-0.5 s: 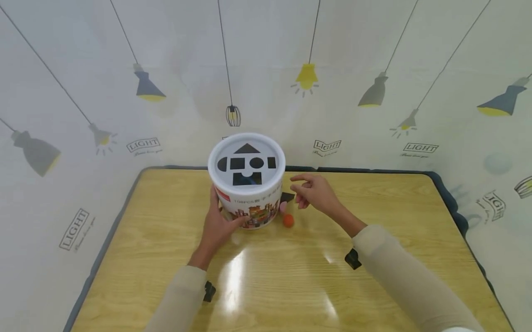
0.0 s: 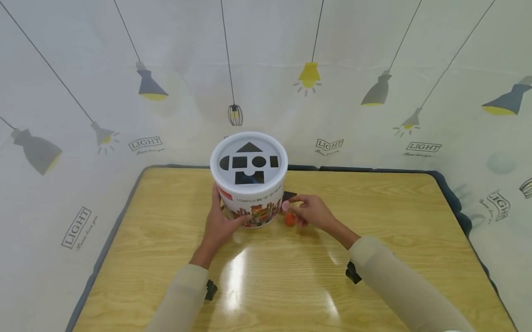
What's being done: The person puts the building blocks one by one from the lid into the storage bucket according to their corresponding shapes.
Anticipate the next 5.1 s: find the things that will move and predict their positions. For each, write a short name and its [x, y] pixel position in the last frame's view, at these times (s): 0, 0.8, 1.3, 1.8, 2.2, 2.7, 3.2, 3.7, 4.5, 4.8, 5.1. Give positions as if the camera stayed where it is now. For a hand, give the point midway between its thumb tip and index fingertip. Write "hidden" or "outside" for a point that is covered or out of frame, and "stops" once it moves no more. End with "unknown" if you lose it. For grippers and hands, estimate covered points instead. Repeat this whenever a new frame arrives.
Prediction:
orange cylinder block: [289, 219] [289, 219] [291, 211] [291, 199] [290, 194] [288, 190] [288, 187] [289, 181] [289, 175] [283, 174] [277, 170]
right hand: [287, 204] [287, 216] [287, 209] [287, 197] [287, 192] [284, 190] [285, 187] [285, 182] [286, 177] [281, 175] [275, 170]

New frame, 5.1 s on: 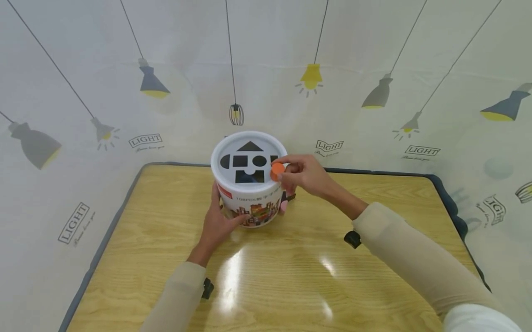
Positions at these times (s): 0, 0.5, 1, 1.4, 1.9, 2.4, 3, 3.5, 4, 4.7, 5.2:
orange cylinder block: [278, 170] [271, 159] [265, 153] [259, 155] hidden hidden hidden hidden hidden hidden hidden
right hand: [275, 170] [269, 161] [262, 156] [257, 158] [259, 156] [260, 156] [281, 151] [289, 160] [288, 176] [287, 192] [288, 194]

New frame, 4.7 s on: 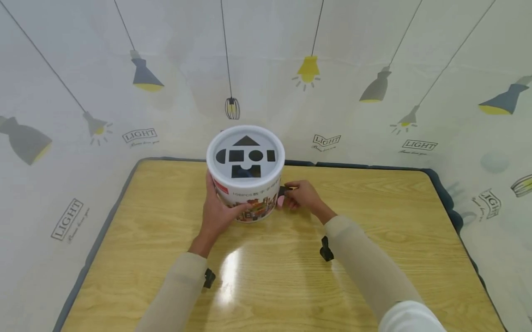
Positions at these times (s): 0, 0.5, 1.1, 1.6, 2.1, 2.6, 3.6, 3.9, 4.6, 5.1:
dark brown triangle block: [285, 191] [285, 190] [289, 181] [293, 164] [292, 150] [289, 142] [284, 128] [279, 126] [253, 130] [243, 137]
right hand: [284, 187] [285, 189] [291, 179] [295, 165] [293, 150] [291, 141] [287, 128] [283, 125] [259, 128] [249, 136]

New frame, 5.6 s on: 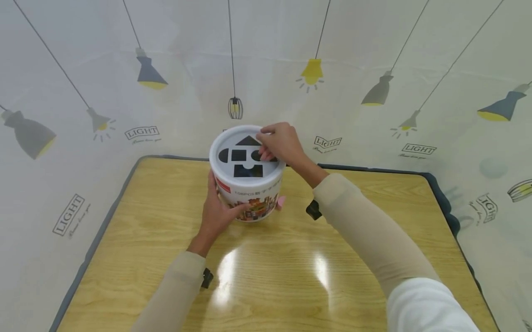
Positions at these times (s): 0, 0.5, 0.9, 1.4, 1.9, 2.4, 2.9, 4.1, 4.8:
right hand: [259, 135] [269, 132] [281, 130] [293, 140] [292, 158] [289, 171] [285, 185] [281, 197] [283, 191]

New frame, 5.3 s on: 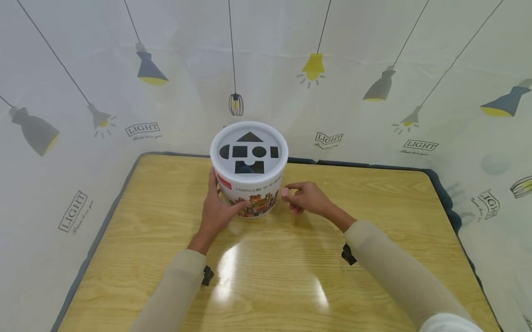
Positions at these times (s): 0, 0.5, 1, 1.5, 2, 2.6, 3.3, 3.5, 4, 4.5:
pink semicircle block: [285, 193] [279, 196] [275, 197] [262, 199] [256, 195] [251, 173] [245, 156] [242, 153] [233, 148] [229, 146]
right hand: [283, 192] [277, 196] [273, 197] [261, 200] [256, 196] [252, 175] [246, 157] [243, 154] [234, 150] [230, 148]

